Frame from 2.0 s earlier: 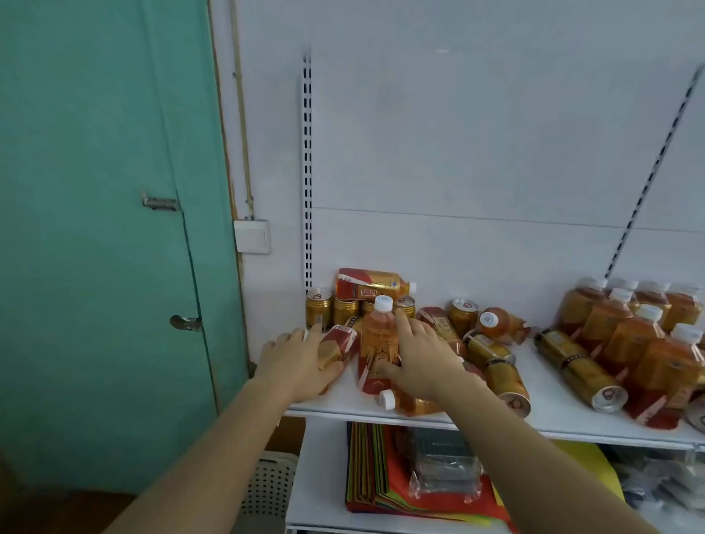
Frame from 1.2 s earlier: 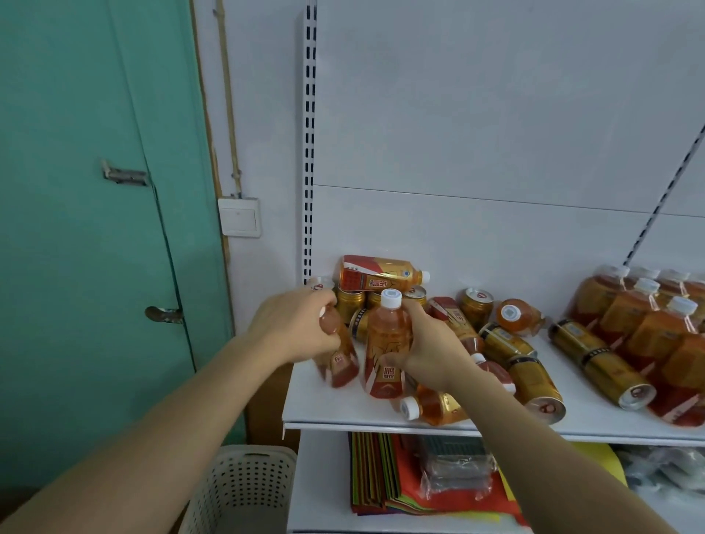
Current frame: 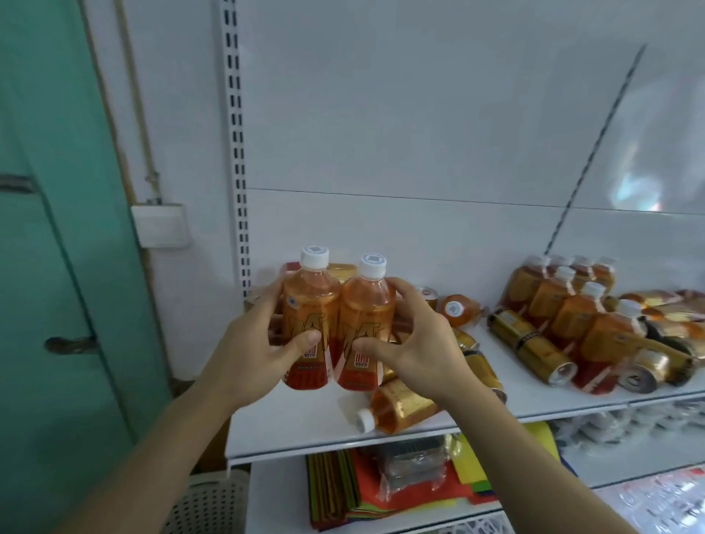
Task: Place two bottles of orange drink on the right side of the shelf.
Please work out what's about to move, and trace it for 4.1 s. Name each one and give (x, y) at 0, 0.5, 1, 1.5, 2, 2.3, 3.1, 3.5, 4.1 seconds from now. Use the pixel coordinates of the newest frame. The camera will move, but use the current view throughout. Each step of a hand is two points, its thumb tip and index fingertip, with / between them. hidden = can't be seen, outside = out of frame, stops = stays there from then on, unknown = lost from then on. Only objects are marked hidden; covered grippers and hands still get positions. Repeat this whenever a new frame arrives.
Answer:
orange drink bottle: (311, 322) (588, 369) outside outside outside outside outside outside outside
orange drink bottle: (365, 325) (661, 390) outside outside outside outside outside outside outside
left hand: (319, 335)/(301, 272) (597, 387)/(567, 320) outside outside outside outside outside outside outside/(696, 326)
right hand: (353, 346)/(381, 282) (619, 400)/(652, 329) outside outside outside outside outside outside outside

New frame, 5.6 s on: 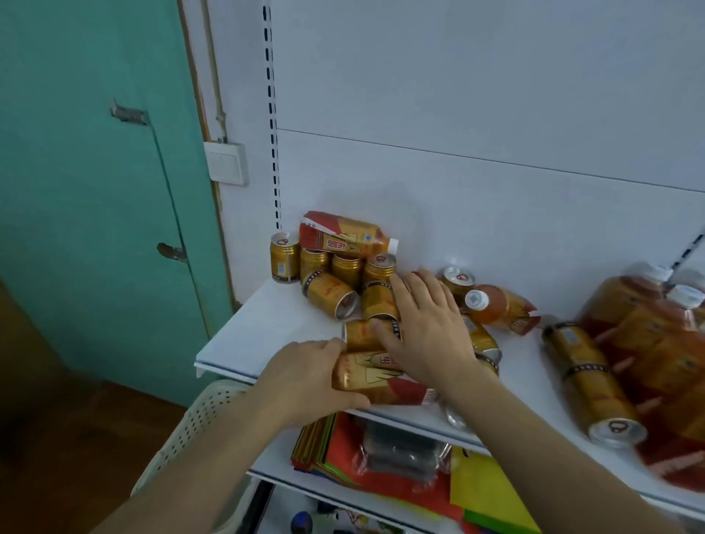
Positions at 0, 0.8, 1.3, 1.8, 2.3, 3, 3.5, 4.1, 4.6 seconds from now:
orange drink bottle: (377, 378) (283, 305) (284, 296) (255, 263) (245, 293) (347, 361) outside outside outside
orange drink bottle: (346, 236) (346, 236) (343, 237) (313, 216) (291, 304) (412, 401) hidden hidden outside
left hand: (371, 403)/(348, 358) (299, 323)/(312, 248) (303, 319)/(294, 269) (274, 277)/(262, 233) (263, 310)/(259, 262) (353, 389)/(360, 316) outside outside outside
right hand: (373, 317)/(395, 276) (364, 268)/(385, 230) (354, 259)/(374, 232) (316, 228)/(342, 170) (292, 314)/(316, 262) (395, 414)/(469, 363) unknown

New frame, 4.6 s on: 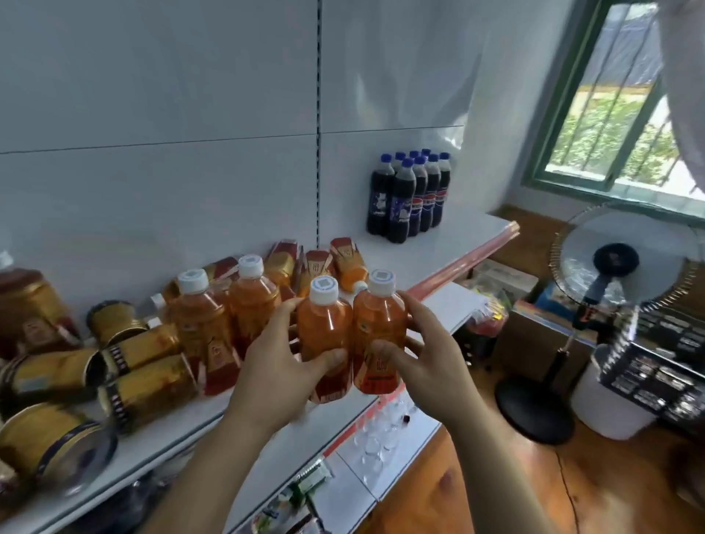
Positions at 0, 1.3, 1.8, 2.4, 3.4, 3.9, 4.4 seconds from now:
orange drink bottle: (325, 341) (314, 285) stops
orange drink bottle: (379, 334) (340, 267) stops
left hand: (347, 355)/(313, 301) (326, 289)/(279, 259) (330, 302)/(285, 279) (251, 377)/(182, 357) unknown
right hand: (373, 341)/(386, 294) (338, 290)/(337, 239) (341, 287)/(343, 241) (272, 356)/(276, 294) unknown

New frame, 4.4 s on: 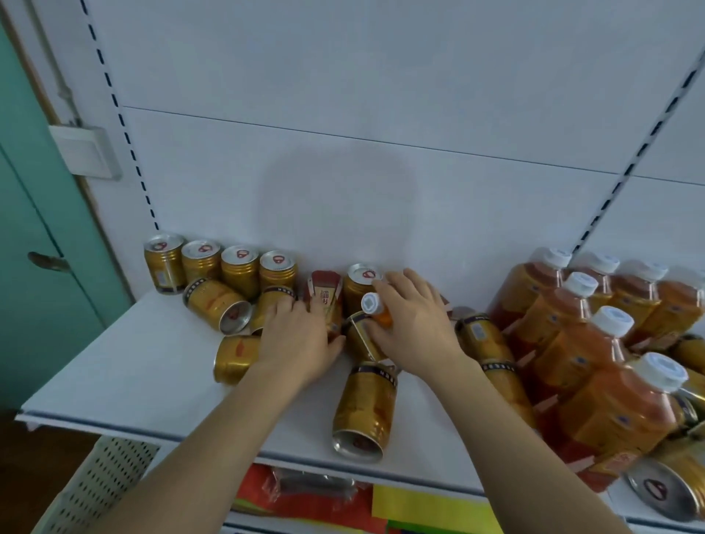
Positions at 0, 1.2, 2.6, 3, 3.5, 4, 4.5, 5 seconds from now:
orange drink bottle: (325, 299) (328, 278) (637, 528) outside outside outside outside outside
orange drink bottle: (388, 307) (420, 300) outside hidden hidden outside outside outside
left hand: (346, 336)/(316, 295) (343, 293)/(334, 241) outside/(641, 418) unknown
right hand: (368, 319)/(377, 281) (405, 309)/(425, 261) outside unknown

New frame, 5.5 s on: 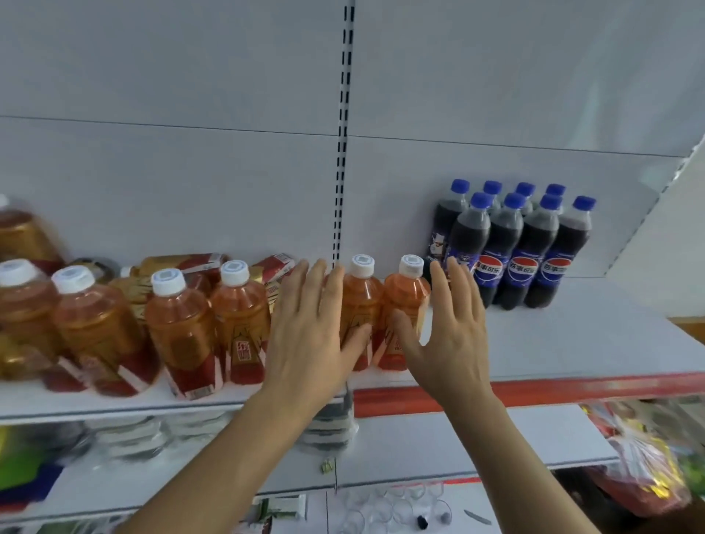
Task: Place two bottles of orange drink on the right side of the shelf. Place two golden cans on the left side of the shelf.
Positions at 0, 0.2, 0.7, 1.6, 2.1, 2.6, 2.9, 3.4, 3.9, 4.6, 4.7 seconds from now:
left hand: (365, 324)/(333, 269) (333, 336)/(302, 281) (30, 421)/outside outside outside outside outside outside outside outside outside
right hand: (402, 311)/(440, 268) (370, 324)/(404, 279) (80, 407)/(124, 335) outside outside outside outside outside outside outside outside

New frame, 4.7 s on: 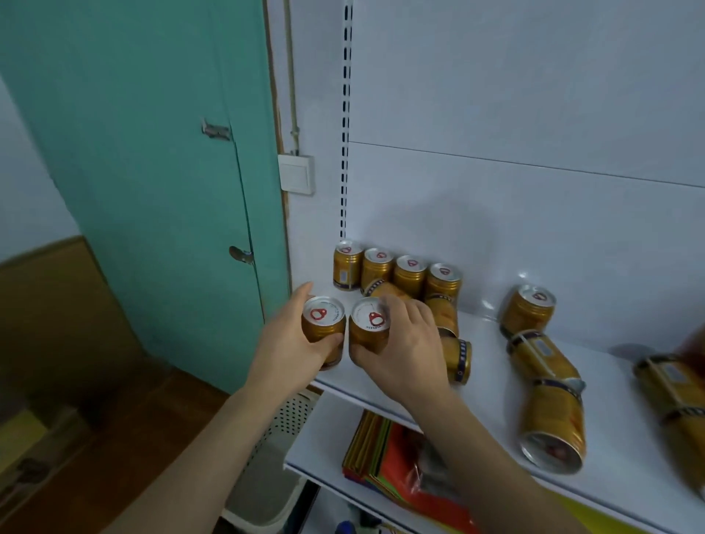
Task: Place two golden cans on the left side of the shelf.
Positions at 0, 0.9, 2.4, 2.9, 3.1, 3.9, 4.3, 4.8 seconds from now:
golden can: (324, 328) (327, 283) hidden hidden hidden hidden hidden hidden
golden can: (370, 328) (379, 312) hidden hidden hidden hidden hidden (384, 310)
left hand: (341, 338)/(311, 284) (363, 301)/(353, 260) outside outside outside outside outside outside
right hand: (356, 347)/(384, 304) (370, 316)/(413, 289) outside outside outside outside outside outside

